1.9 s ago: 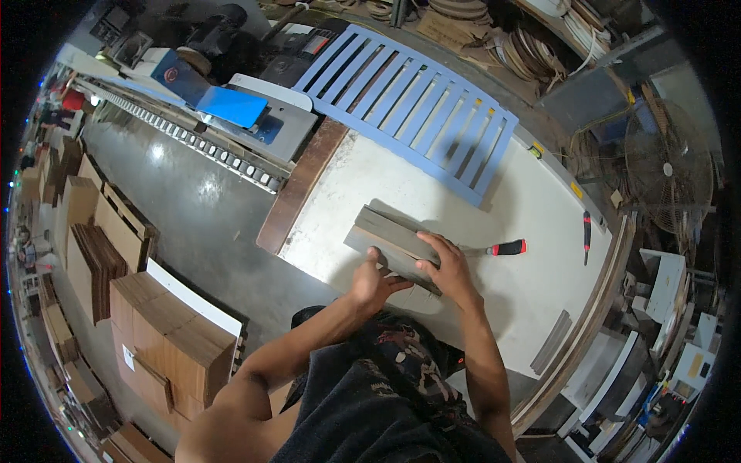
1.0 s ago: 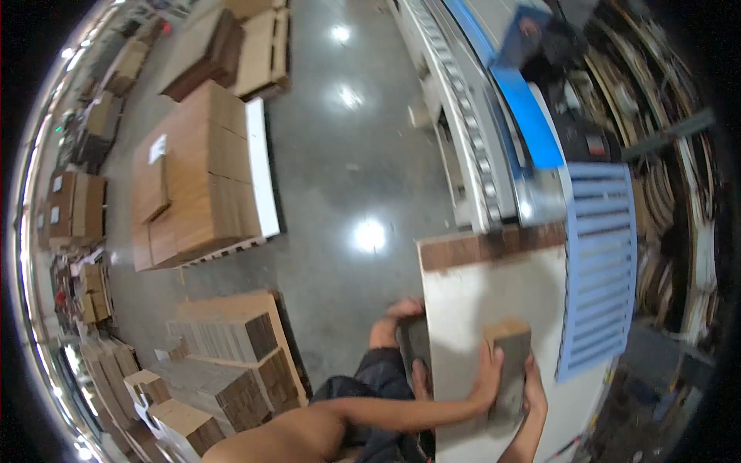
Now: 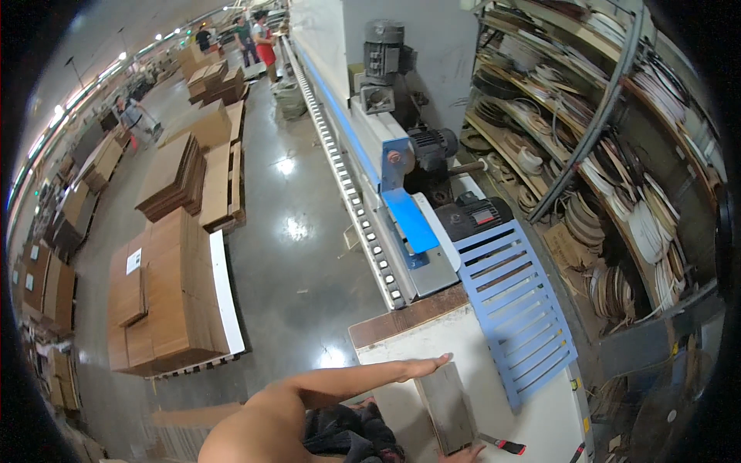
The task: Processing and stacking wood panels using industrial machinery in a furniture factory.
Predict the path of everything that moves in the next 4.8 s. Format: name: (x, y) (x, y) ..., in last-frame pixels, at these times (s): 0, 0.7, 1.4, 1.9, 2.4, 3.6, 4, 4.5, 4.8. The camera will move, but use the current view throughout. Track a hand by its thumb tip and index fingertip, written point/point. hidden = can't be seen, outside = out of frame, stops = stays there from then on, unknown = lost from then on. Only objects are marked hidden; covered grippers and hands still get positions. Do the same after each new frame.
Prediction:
stack of narrow grey wood panels: (446, 406) (444, 409) (332, 372) (267, 264) (236, 175) (237, 92) (243, 79) (242, 68) (242, 61)
left hand: (447, 355)/(445, 360) (434, 367)/(432, 367) (296, 332)/(305, 346) (235, 235)/(248, 246) (207, 168)/(215, 178) (219, 90)/(223, 96) (227, 78)/(230, 83) (230, 67)/(233, 71) (231, 61)/(234, 64)
right hand: (485, 442)/(474, 434) (479, 437)/(467, 428) (387, 387)/(375, 383) (306, 254)/(301, 267) (262, 158)/(269, 173) (253, 85)/(256, 91) (256, 71)/(259, 77) (253, 62)/(256, 67) (252, 55)/(254, 59)

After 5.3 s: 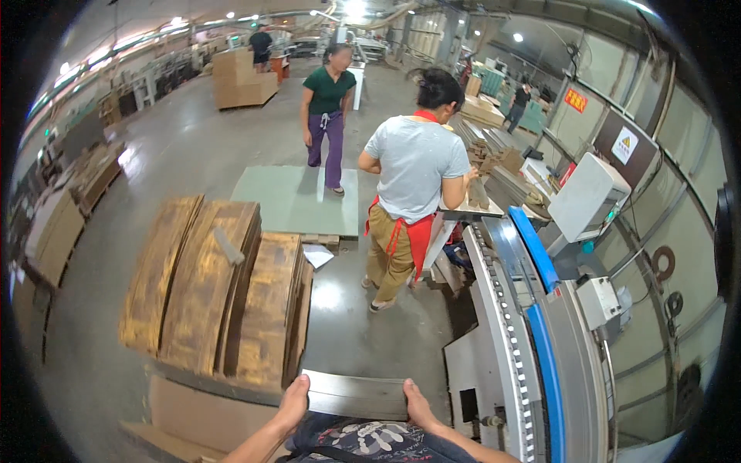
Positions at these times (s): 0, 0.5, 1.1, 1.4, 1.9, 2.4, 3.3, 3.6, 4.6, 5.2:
stack of narrow grey wood panels: (355, 396) (336, 265) (344, 188) (353, 168) (399, 156) (425, 169) (423, 179) (426, 180) stops
left hand: (303, 377)/(312, 378) (297, 242)/(306, 255) (320, 167)/(323, 180) (334, 146)/(338, 157) (393, 136)/(392, 147) (439, 154)/(434, 165) (446, 182)/(443, 193) (449, 182)/(446, 196) (449, 185)/(451, 199) (434, 170)/(432, 183)
right hand: (407, 381)/(406, 380) (368, 252)/(372, 266) (372, 184)/(378, 198) (379, 169)/(383, 185) (416, 162)/(416, 176) (431, 179)/(424, 194) (405, 175)/(406, 182) (407, 173)/(398, 186) (428, 170)/(429, 192) (430, 167)/(428, 188)

